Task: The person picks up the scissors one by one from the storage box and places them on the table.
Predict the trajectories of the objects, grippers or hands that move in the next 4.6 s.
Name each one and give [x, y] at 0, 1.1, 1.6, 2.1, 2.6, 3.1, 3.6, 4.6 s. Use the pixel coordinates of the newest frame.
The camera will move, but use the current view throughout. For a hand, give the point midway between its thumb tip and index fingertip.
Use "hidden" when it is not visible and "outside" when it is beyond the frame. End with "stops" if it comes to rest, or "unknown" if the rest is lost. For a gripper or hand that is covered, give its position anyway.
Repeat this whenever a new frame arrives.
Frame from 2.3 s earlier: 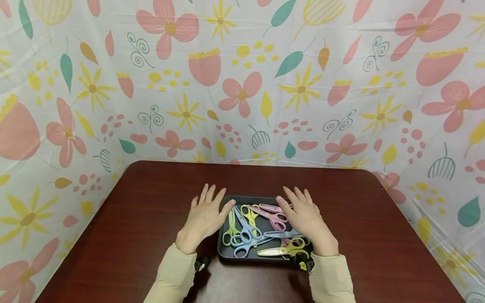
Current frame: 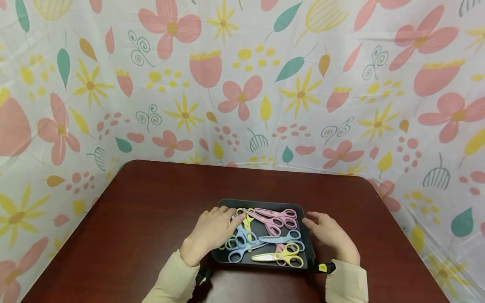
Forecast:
light blue scissors: [241, 230] [243, 231] [243, 228] [241, 229] [239, 227] [235, 217] [236, 224] [225, 210]
left hand: [249, 213] [253, 235] [251, 237] [251, 237] [252, 235] [245, 238] [238, 235] [223, 220]

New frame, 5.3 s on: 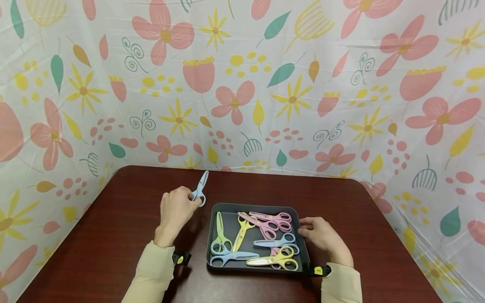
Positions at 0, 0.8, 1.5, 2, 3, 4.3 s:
light blue scissors: [199, 189] [172, 182] [158, 183] stops
left hand: [204, 203] [178, 193] [164, 193] [160, 192] [161, 192] [192, 192]

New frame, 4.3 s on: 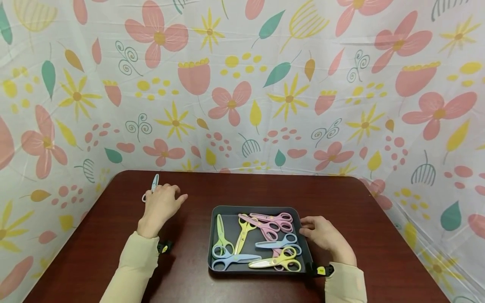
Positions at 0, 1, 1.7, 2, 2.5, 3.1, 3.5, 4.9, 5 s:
light blue scissors: [233, 258] [233, 258] [233, 258] [233, 258] [234, 259] [236, 253] [236, 246] [215, 190] [214, 190]
left hand: [191, 195] [226, 235] [233, 255] [232, 256] [228, 260] [231, 249] [230, 247] [216, 200] [214, 200]

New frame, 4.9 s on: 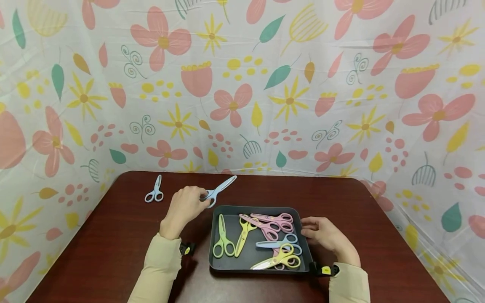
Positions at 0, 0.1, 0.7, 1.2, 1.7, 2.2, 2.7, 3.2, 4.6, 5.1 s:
light blue scissors: [217, 190] [216, 190] [198, 183] [183, 183] [182, 186] [179, 187] [177, 187] stops
left hand: [217, 200] [215, 200] [202, 194] [190, 193] [187, 197] [185, 196] [182, 196] [181, 197] [180, 195] [189, 194]

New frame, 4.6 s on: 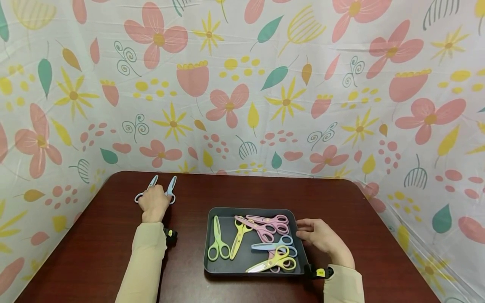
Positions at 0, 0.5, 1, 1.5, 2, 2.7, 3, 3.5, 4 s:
left hand: [174, 196] [183, 195] [196, 199] [212, 207] [220, 225] [226, 248] [227, 247] [230, 251] [231, 254]

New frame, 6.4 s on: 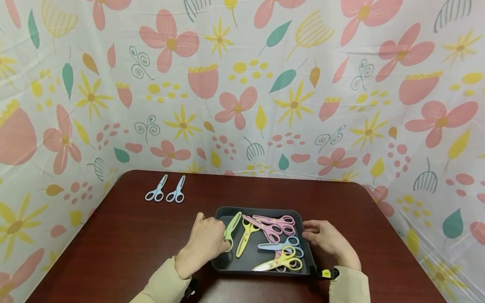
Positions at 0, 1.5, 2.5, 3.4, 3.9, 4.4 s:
light green scissors: [230, 231] [202, 190] [198, 188] stops
left hand: [228, 242] [207, 201] [203, 198] stops

